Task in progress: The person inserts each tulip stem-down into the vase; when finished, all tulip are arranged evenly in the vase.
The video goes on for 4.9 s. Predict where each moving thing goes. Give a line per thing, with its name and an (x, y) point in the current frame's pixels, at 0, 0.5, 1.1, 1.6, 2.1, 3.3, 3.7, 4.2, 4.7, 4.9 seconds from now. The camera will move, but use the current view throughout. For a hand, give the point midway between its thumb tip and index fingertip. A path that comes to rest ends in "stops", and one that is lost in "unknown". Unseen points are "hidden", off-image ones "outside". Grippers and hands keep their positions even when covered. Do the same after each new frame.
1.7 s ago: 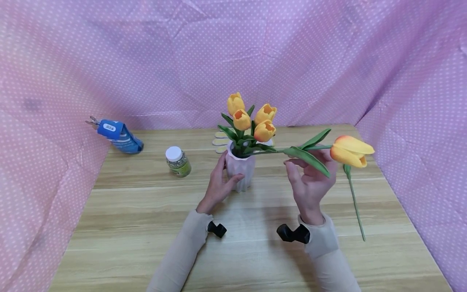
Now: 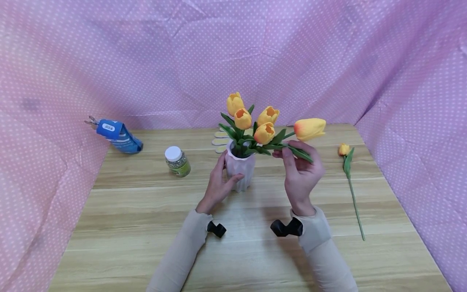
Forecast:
yellow-orange tulip with green stem: (286, 137) (276, 128) (272, 126) stops
right hand: (286, 144) (275, 141) (269, 136) (278, 138) (307, 136) (361, 154) (358, 166) (354, 175) (351, 179) (352, 180)

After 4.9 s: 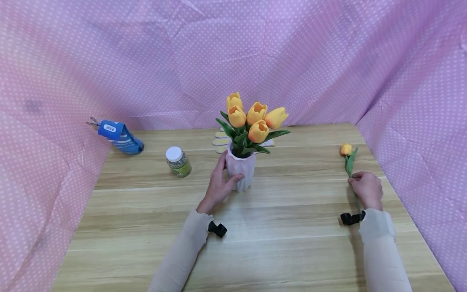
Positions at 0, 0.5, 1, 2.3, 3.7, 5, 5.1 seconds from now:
yellow-orange tulip with green stem: (350, 177) (350, 179) (348, 180) (344, 173) (355, 156) (339, 139) (339, 140)
right hand: (353, 179) (350, 183) (349, 181) (345, 174) (359, 155) (330, 137) (328, 138)

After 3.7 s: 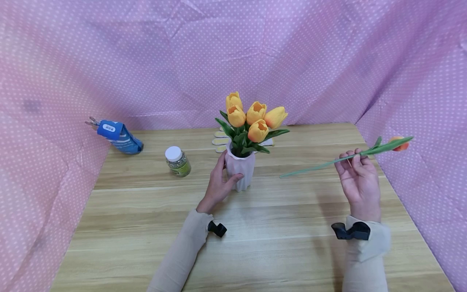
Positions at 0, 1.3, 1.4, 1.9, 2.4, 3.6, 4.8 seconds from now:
yellow-orange tulip with green stem: (354, 156) (339, 139) (339, 140) (337, 143) (321, 144) (292, 136) (270, 142)
right hand: (359, 154) (329, 137) (327, 137) (315, 141) (291, 143) (268, 143) (305, 136)

